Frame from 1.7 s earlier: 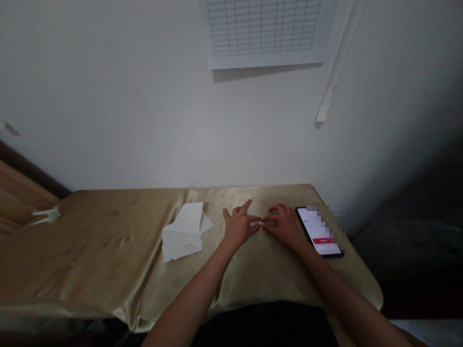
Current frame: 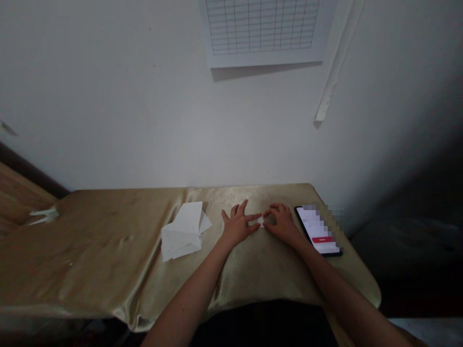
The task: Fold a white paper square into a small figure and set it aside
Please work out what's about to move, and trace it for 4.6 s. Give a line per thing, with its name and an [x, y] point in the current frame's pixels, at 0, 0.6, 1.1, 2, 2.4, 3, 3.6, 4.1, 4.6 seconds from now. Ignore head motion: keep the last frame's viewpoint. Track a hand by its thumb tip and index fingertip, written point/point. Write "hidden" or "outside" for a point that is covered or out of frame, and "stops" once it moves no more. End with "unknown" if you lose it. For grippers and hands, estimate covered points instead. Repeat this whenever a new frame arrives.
left hand: [260, 227]/[261, 215] [259, 226]/[260, 213] [259, 226]/[259, 214] [259, 225]/[257, 221] [257, 223]/[258, 222] [258, 227]/[259, 224] stops
right hand: [266, 223]/[265, 216] [265, 223]/[264, 217] [265, 223]/[264, 217] [265, 222]/[263, 221] [264, 221]/[263, 221] [266, 221]/[261, 223] stops

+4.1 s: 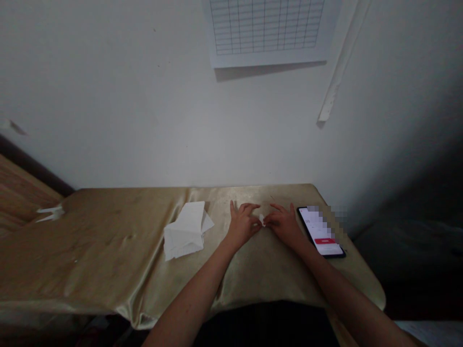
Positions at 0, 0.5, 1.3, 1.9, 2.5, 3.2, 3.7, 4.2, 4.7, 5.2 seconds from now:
left hand: [261, 228]/[262, 227] [261, 228]/[262, 226] [261, 228]/[260, 225] [261, 226]/[260, 224] [261, 228]/[262, 225] [260, 226]/[259, 225] [260, 225]/[260, 220] [259, 226]/[258, 212] [261, 225]/[258, 207] [257, 221]/[256, 206]

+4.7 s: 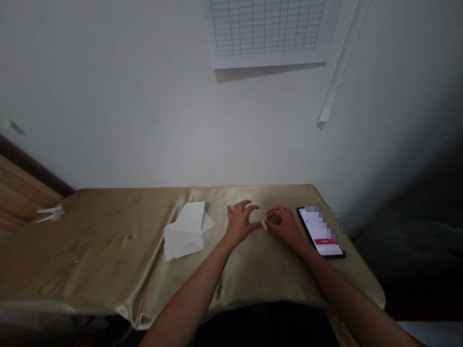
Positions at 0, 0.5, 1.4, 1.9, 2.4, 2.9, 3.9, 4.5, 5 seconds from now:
left hand: [261, 225]/[258, 208] [257, 221]/[256, 206] [260, 225]/[259, 220] [263, 225]/[261, 219] [262, 225]/[263, 220] [262, 224]/[262, 220] [260, 224]/[260, 222] [260, 228]/[260, 225] [260, 228]/[261, 226]

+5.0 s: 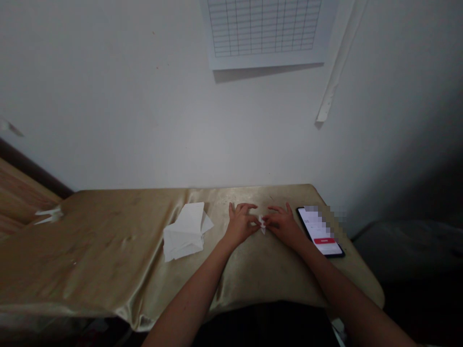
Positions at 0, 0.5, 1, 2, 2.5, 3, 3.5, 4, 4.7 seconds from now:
left hand: [260, 228]/[261, 226] [260, 228]/[262, 227] [259, 228]/[261, 226] [260, 228]/[259, 227] [260, 229]/[261, 226] [262, 231]/[263, 224] [261, 229]/[259, 227] [259, 225]/[259, 218] [260, 226]/[261, 213]

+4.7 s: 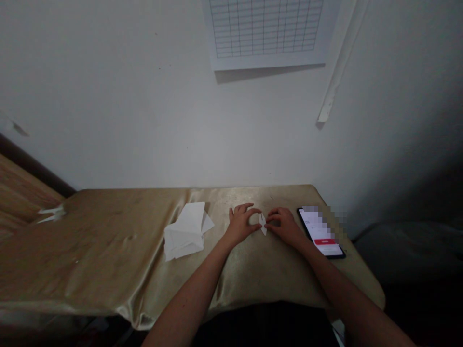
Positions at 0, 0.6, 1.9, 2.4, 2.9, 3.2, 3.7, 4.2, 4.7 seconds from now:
right hand: [266, 225]/[266, 223] [266, 222]/[266, 221] [267, 219]/[266, 217] [269, 216]/[267, 213] [266, 218]/[263, 218] [266, 218]/[264, 218] [265, 220]/[263, 220] stops

